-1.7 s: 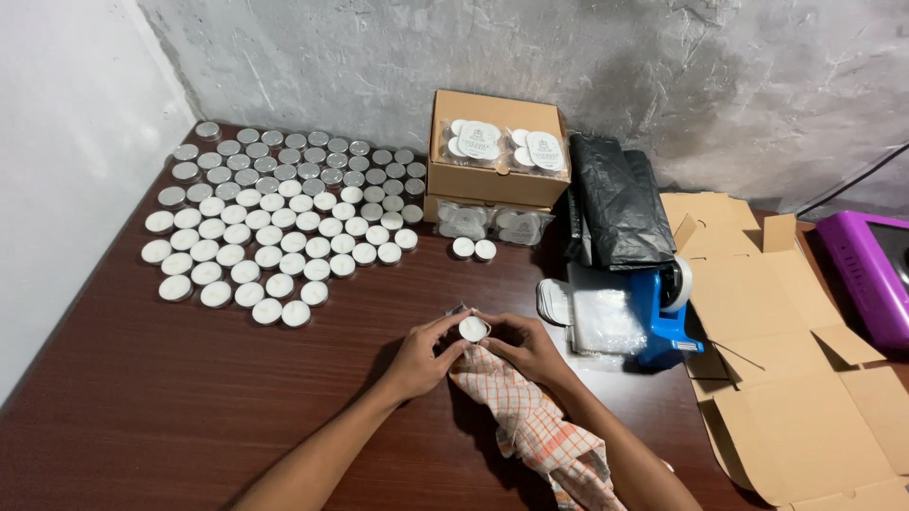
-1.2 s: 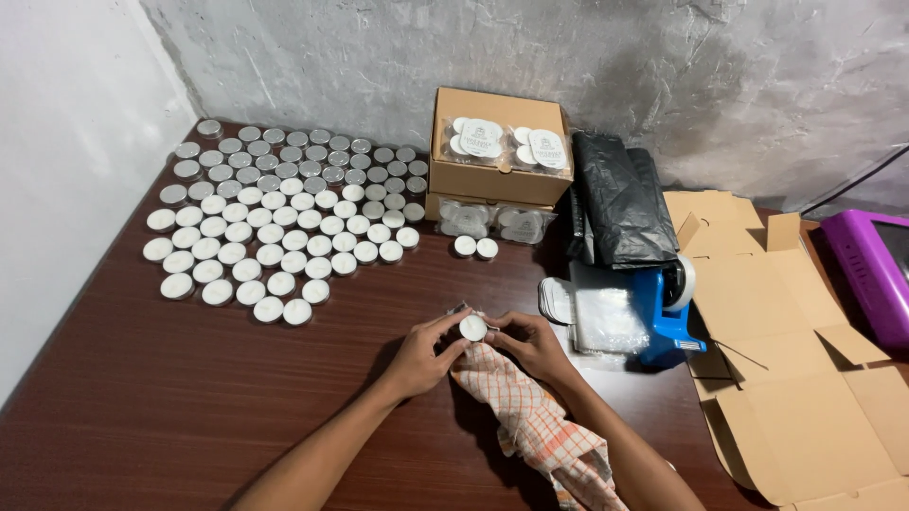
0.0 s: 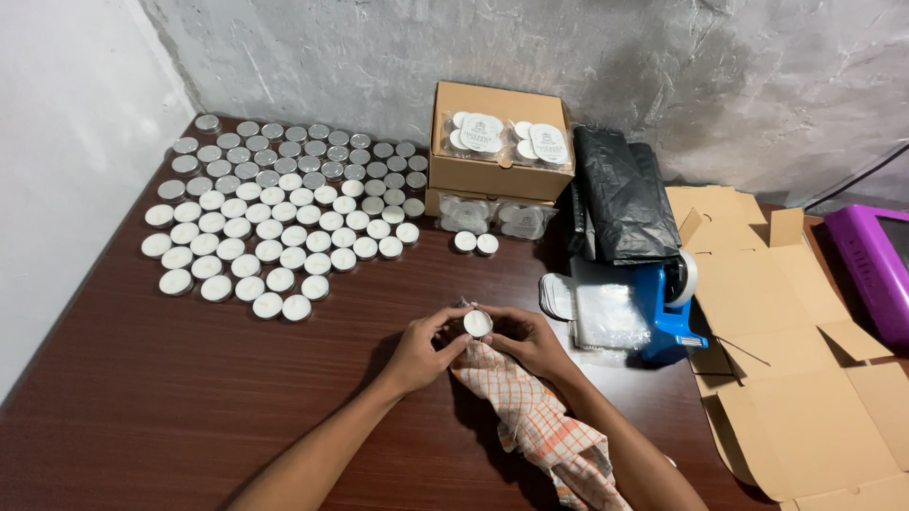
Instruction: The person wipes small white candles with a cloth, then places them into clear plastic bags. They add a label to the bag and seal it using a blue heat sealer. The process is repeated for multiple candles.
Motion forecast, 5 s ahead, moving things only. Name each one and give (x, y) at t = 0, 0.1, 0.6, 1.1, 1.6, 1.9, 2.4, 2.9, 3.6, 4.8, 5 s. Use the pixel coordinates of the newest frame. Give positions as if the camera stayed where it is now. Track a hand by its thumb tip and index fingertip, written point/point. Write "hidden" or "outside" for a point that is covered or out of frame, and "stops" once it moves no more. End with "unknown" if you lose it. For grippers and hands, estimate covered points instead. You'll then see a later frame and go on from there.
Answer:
white tealight candle: (477, 324) (477, 324) (473, 324) (472, 324) (474, 325) (472, 322) (472, 324) (472, 324) (455, 312) (480, 267) (480, 267)
orange and white checked cloth: (531, 413) (531, 412) (532, 413) (532, 412) (532, 412) (533, 413) (533, 415) (534, 415) (529, 438) (522, 410) (525, 410)
left hand: (471, 338)/(475, 309) (472, 341)/(476, 311) (471, 341)/(471, 311) (473, 343)/(470, 311) (474, 342)/(474, 313) (472, 343)/(471, 313) (473, 336)/(467, 311) (473, 338)/(466, 313) (459, 325)/(450, 298) (377, 280)/(359, 276) (348, 292)/(325, 294)
right hand: (480, 337)/(477, 302) (480, 340)/(476, 308) (485, 329)/(485, 319) (479, 332)/(481, 319) (477, 337)/(475, 311) (480, 331)/(480, 313) (481, 331)/(475, 301) (480, 327)/(475, 307) (483, 403)/(478, 406) (513, 319)/(507, 320) (513, 319)/(508, 320)

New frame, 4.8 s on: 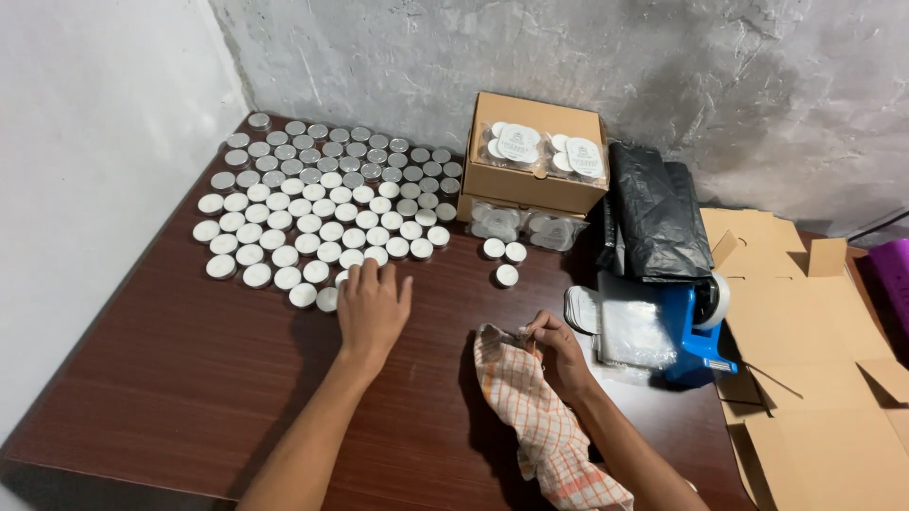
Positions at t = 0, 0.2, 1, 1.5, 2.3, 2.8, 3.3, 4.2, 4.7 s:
white tealight candle: (342, 278) (360, 282) (427, 296) (487, 324) (492, 332) stops
left hand: (408, 280)/(391, 275) (379, 289)/(357, 289) (435, 307)/(416, 291) (496, 339)/(482, 312) (494, 353)/(491, 316) (490, 347)/(491, 316) (491, 349)/(489, 321) stops
right hand: (536, 329)/(530, 331) (537, 330)/(531, 330) (529, 326)/(521, 313) (511, 334)/(497, 308) (498, 346)/(496, 315) (503, 346)/(500, 314) (500, 347)/(494, 314) (503, 340)/(499, 326) (500, 344)/(496, 327)

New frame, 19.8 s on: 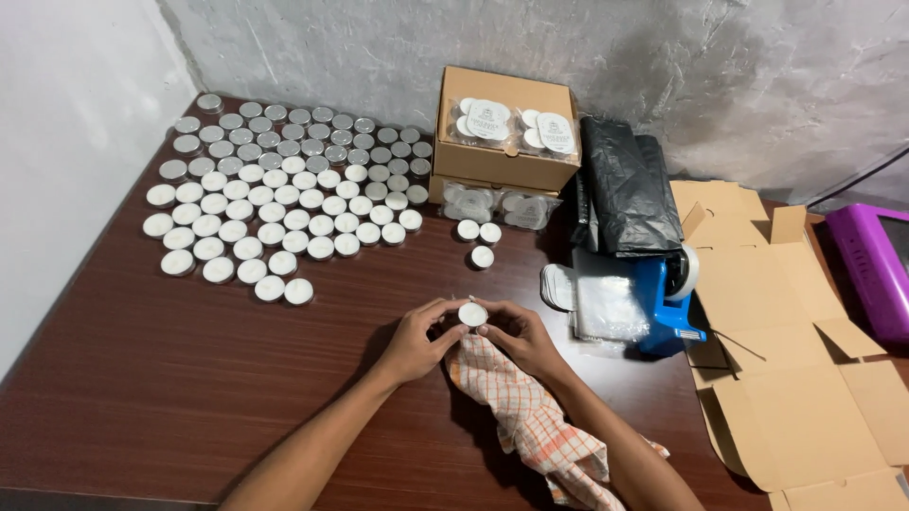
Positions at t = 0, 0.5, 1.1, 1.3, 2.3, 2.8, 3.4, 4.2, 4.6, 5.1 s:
white tealight candle: (473, 315) (451, 286) (461, 260) (466, 254) stops
orange and white checked cloth: (528, 409) (527, 411) (528, 417) (530, 416) (530, 419) (590, 404) (594, 433) (680, 425) (712, 444) (712, 444)
left hand: (467, 326)/(472, 302) (447, 298)/(438, 278) (461, 271)/(447, 257) (467, 267)/(451, 252) (455, 286)/(450, 268) (450, 294)/(449, 283) stops
right hand: (474, 325)/(470, 303) (474, 327)/(479, 325) (467, 329)/(472, 327) (468, 330)/(471, 326) (488, 319)/(486, 325) (668, 395)/(653, 365) (585, 452)/(599, 417) (653, 414)/(678, 404) (631, 345)/(631, 321) (619, 334)/(621, 334)

